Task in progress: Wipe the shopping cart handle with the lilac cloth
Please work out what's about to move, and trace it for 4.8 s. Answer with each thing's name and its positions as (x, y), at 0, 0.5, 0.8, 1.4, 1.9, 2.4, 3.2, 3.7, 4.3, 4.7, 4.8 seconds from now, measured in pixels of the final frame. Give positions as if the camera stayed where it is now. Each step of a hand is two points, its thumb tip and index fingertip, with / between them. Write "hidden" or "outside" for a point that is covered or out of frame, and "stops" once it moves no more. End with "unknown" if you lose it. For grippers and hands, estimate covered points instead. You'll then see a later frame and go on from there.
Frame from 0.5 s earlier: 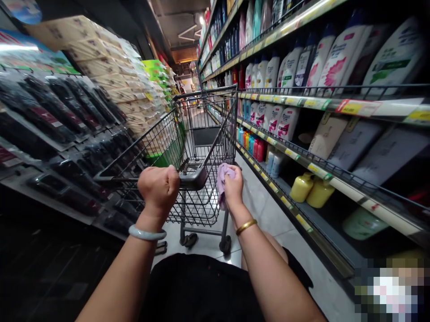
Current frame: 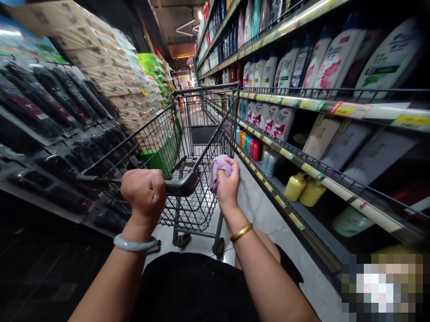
lilac cloth: (219, 169) (203, 164) (205, 164) (208, 161) (206, 161) (208, 165) (202, 172) (194, 181) (189, 180) (180, 188) (178, 191)
left hand: (157, 173)/(160, 189) (155, 175)/(164, 187) (188, 175)/(185, 178) (186, 176)/(180, 190) (182, 176)/(174, 197) (187, 169)/(179, 188) (183, 168)/(172, 180) (166, 168)/(155, 180) (155, 169)/(146, 181) stops
right hand: (220, 170)/(222, 160) (207, 173)/(204, 161) (206, 172)/(204, 161) (210, 166)/(201, 155) (209, 170)/(202, 160) (213, 173)/(210, 163) (208, 180)/(205, 170) (199, 186)/(194, 177) (194, 188)/(187, 180) (184, 197)/(178, 189) (183, 197)/(177, 190)

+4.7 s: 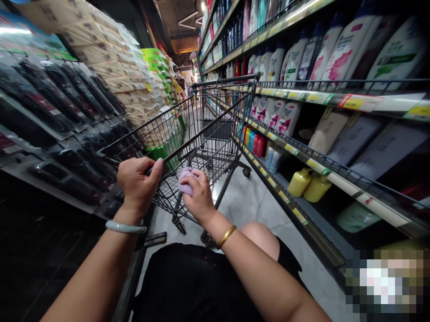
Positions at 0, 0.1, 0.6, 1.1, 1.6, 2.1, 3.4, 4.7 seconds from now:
dark wire shopping cart: (193, 146) (194, 146) (197, 143) (195, 144) (194, 145) (193, 146) (186, 157) (188, 155)
lilac cloth: (186, 181) (184, 183) (188, 186) (195, 183) (193, 178) (195, 179) (202, 172) (199, 168)
left hand: (163, 160)/(156, 172) (163, 160)/(156, 171) (187, 151)/(176, 153) (182, 149)/(169, 157) (176, 149)/(163, 159) (170, 153)/(158, 164) (151, 162)/(142, 176) (143, 156)/(145, 155)
right hand: (189, 189)/(184, 182) (189, 189)/(183, 183) (192, 191)/(185, 183) (197, 188)/(191, 181) (196, 186)/(190, 179) (199, 178)/(196, 171) (206, 176)/(203, 168) (205, 174)/(197, 167)

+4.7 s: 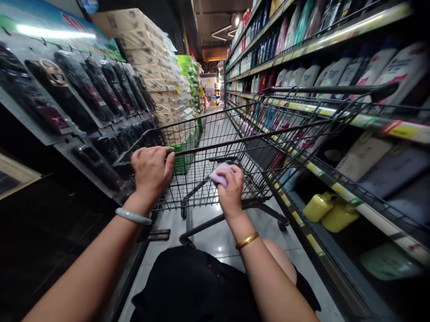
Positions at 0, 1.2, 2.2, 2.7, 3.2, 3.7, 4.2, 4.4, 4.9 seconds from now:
dark wire shopping cart: (214, 159) (195, 173) (196, 164) (203, 167) (200, 166) (202, 165) (209, 158) (216, 157) (233, 158)
lilac cloth: (221, 174) (207, 156) (236, 146) (219, 153) (277, 133) (233, 161) (246, 159) (251, 152) (247, 169)
left hand: (174, 154)/(174, 153) (189, 154)/(192, 154) (185, 149)/(188, 141) (196, 148)/(200, 148) (195, 148)/(198, 149) (193, 147)/(196, 147) (196, 145)/(196, 135) (212, 148)/(213, 133) (231, 148)/(229, 139)
right hand: (226, 181)/(220, 172) (201, 143)/(197, 142) (231, 139)/(227, 140) (215, 151)/(217, 143) (276, 129)/(274, 124) (238, 165)/(228, 159) (245, 168)/(236, 157) (250, 162)/(244, 154) (252, 175)/(244, 167)

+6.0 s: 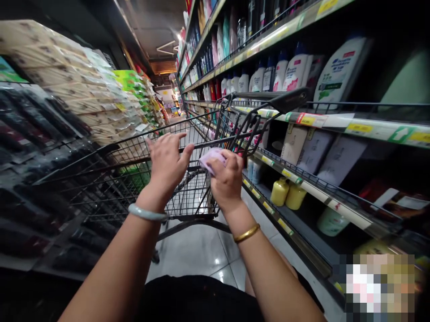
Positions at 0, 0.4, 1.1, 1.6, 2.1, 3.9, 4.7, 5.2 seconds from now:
dark wire shopping cart: (189, 172) (181, 177) (184, 177) (178, 176) (178, 172) (121, 184) (145, 180) (162, 177)
lilac cloth: (212, 160) (223, 158) (212, 180) (198, 194) (205, 176) (183, 139) (180, 143) (175, 197)
left hand: (189, 144)/(187, 141) (201, 142)/(192, 154) (199, 139)/(191, 151) (193, 141)/(185, 153) (186, 141)/(176, 155) (202, 194)/(153, 146) unknown
right hand: (217, 164)/(207, 158) (224, 159)/(220, 155) (213, 190)/(205, 184) (196, 200)/(192, 202) (208, 180)/(199, 178) (168, 161)/(168, 140) (171, 156)/(173, 147) (174, 185)/(178, 182)

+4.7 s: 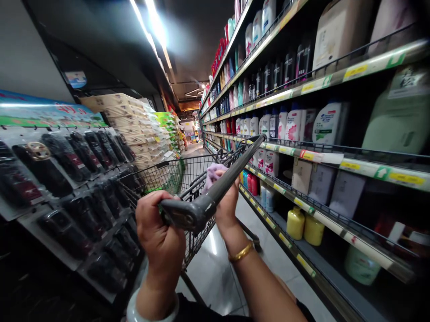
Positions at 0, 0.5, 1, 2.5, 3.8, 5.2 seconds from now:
dark wire shopping cart: (191, 197) (202, 195) (201, 200) (194, 200) (204, 194) (205, 200)
lilac cloth: (214, 174) (204, 212) (204, 216) (220, 182) (223, 166) (236, 170)
right hand: (209, 183)/(210, 177) (204, 203)/(206, 201) (206, 203)/(209, 203) (211, 185)/(215, 178) (220, 174)/(225, 166) (232, 172)/(239, 163)

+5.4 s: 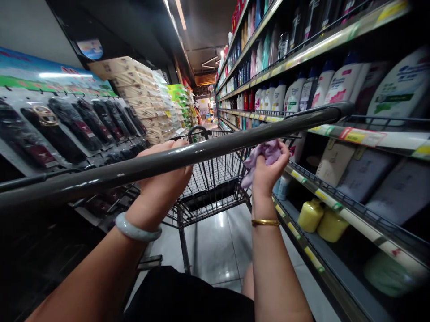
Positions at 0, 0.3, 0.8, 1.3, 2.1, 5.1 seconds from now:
dark wire shopping cart: (200, 179) (201, 175) (207, 174) (205, 173) (198, 168) (200, 173)
lilac cloth: (263, 157) (221, 167) (252, 174) (240, 172) (212, 181) (229, 188)
left hand: (191, 150)/(185, 154) (192, 148)/(183, 153) (192, 146)/(186, 154) (192, 146)/(186, 151) (194, 143)/(190, 138) (197, 144)/(190, 138)
right hand: (260, 154)/(275, 141) (223, 166)/(227, 153) (252, 173)/(262, 169) (234, 175)/(240, 169) (204, 184)/(212, 178) (238, 176)/(240, 178)

